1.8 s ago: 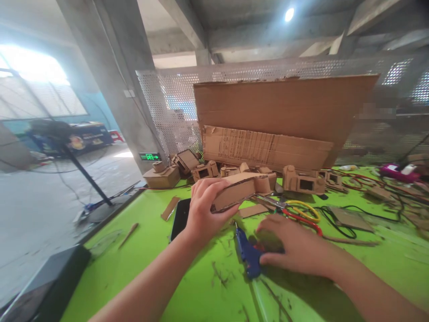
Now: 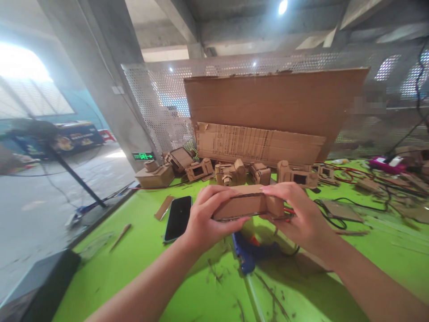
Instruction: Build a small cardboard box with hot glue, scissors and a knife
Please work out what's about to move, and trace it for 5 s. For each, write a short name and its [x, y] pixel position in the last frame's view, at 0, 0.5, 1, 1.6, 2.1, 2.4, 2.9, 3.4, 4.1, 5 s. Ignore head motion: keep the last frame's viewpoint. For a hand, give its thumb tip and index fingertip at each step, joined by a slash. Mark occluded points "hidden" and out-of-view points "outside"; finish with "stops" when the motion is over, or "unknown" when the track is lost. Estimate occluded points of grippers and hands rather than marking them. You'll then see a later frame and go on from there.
small cardboard box: [247, 203] [246, 202] [246, 203] [247, 205] [249, 204] [250, 204] [250, 204] [249, 205] [246, 197] [244, 181]
left hand: [246, 218]/[238, 194] [245, 217]/[236, 193] [245, 218]/[236, 194] [247, 219]/[239, 196] [247, 223]/[240, 194] [248, 222]/[241, 195] [248, 223]/[240, 195] [246, 221]/[234, 187] [242, 213]/[226, 181] [227, 186]/[225, 182]
right hand: [268, 214]/[264, 193] [268, 215]/[264, 191] [267, 217]/[263, 191] [264, 215]/[265, 194] [266, 213]/[265, 192] [266, 214]/[266, 192] [266, 215]/[266, 192] [265, 215]/[265, 193] [269, 212]/[270, 186] [268, 197]/[277, 172]

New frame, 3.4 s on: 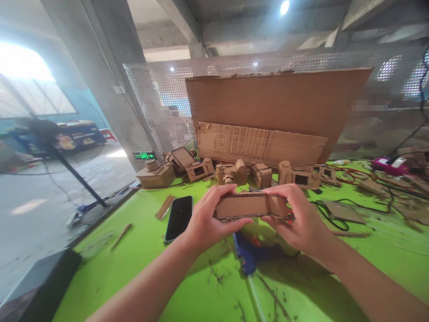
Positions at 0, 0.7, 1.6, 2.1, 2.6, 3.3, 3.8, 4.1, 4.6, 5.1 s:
small cardboard box: [250, 206] [248, 198] [245, 182] [260, 191] [255, 196] [233, 197] [234, 202] [228, 193] stops
scissors with red and yellow handles: [288, 209] [288, 209] [288, 209] [288, 209] [283, 206] [279, 204] [278, 203] [289, 184] [290, 184] [280, 200]
left hand: [248, 222]/[235, 188] [243, 214]/[228, 181] [228, 186]/[226, 182] [247, 208]/[236, 193] [248, 211]/[238, 196] [221, 185]/[235, 195] [224, 186]/[231, 191] [221, 184]/[220, 180] [212, 180]/[216, 178] [212, 181]/[216, 178]
right hand: [266, 216]/[266, 194] [271, 213]/[272, 186] [269, 198]/[278, 173] [280, 186]/[273, 186] [271, 199]/[274, 182] [282, 204]/[277, 200] [281, 211]/[277, 198] [281, 182]/[276, 189] [287, 183]/[268, 186] [268, 205]/[262, 187]

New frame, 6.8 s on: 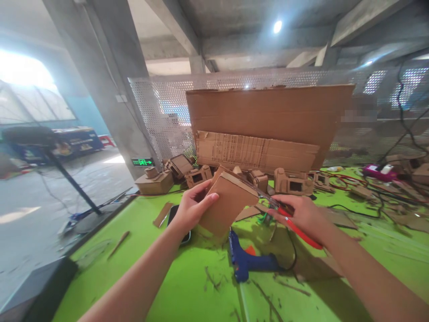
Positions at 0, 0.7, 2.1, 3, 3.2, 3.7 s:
small cardboard box: [225, 202] [230, 207] [234, 213] [235, 218] stops
scissors with red and yellow handles: [279, 210] [278, 212] [273, 214] stops
left hand: [218, 194]/[217, 181] [224, 200]/[220, 184] [229, 213]/[225, 190] [232, 218]/[228, 193] stops
right hand: [269, 211]/[269, 202] [268, 211]/[268, 209] [271, 217]/[265, 213] [275, 221]/[265, 217] [276, 222]/[266, 219] [274, 222]/[269, 223]

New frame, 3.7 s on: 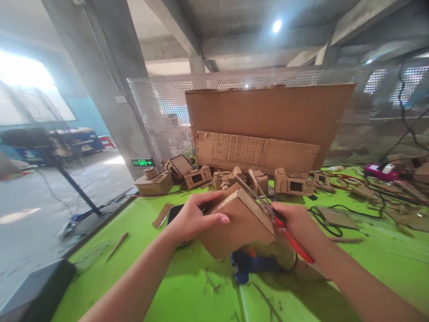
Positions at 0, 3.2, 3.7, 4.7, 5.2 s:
small cardboard box: [235, 221] [231, 199] [226, 198] [194, 173] [205, 176]
scissors with red and yellow handles: [273, 217] hidden [263, 219] [267, 226] [266, 225]
left hand: [228, 219]/[228, 194] [199, 185]/[229, 188] [217, 194]/[222, 196] [181, 177]/[188, 174] [193, 181]/[198, 178]

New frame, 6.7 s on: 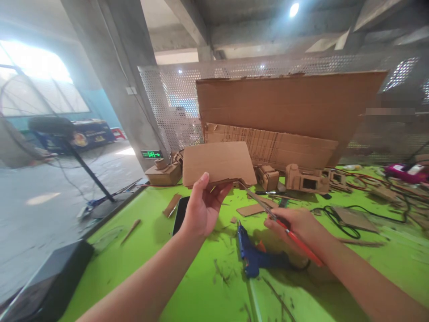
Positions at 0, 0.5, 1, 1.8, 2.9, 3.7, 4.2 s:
small cardboard box: [219, 165] [218, 166] [212, 165] [215, 172] [221, 175] [217, 170] [217, 168]
scissors with red and yellow handles: [276, 219] [276, 220] [277, 220] [282, 229] [286, 232] [279, 222] [279, 222]
left hand: [208, 173]/[210, 168] [206, 172]/[209, 167] [200, 168]/[206, 166] [205, 169]/[208, 169] [211, 170]/[216, 175] [206, 169]/[211, 170] [209, 171]/[210, 170]
right hand: [265, 222]/[278, 232] [264, 225]/[276, 231] [269, 231]/[274, 227] [272, 238]/[280, 240] [273, 238]/[290, 246] [270, 228]/[279, 234] [266, 221]/[283, 236]

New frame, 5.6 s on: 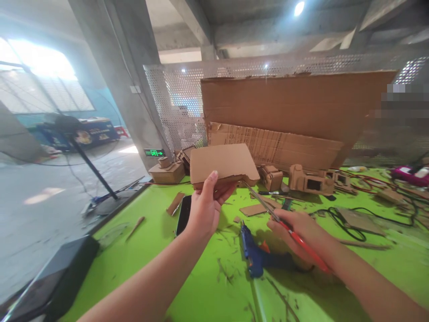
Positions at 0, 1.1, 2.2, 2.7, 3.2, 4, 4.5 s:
small cardboard box: [223, 166] [224, 164] [231, 167] [250, 178] [263, 209] [249, 208] [248, 208]
scissors with red and yellow handles: [282, 224] [285, 212] [287, 209] [303, 208] [318, 200] [290, 215] [295, 214]
left hand: [218, 173]/[219, 172] [216, 171]/[221, 175] [224, 179]/[232, 182] [249, 200]/[244, 193] [235, 179]/[239, 178] [238, 198]/[234, 188] [239, 199]/[235, 188]
right hand: [267, 224]/[283, 234] [269, 213]/[275, 219] [275, 209]/[267, 206] [292, 202]/[279, 209] [299, 188]/[285, 199] [274, 209]/[271, 209] [281, 205]/[281, 212]

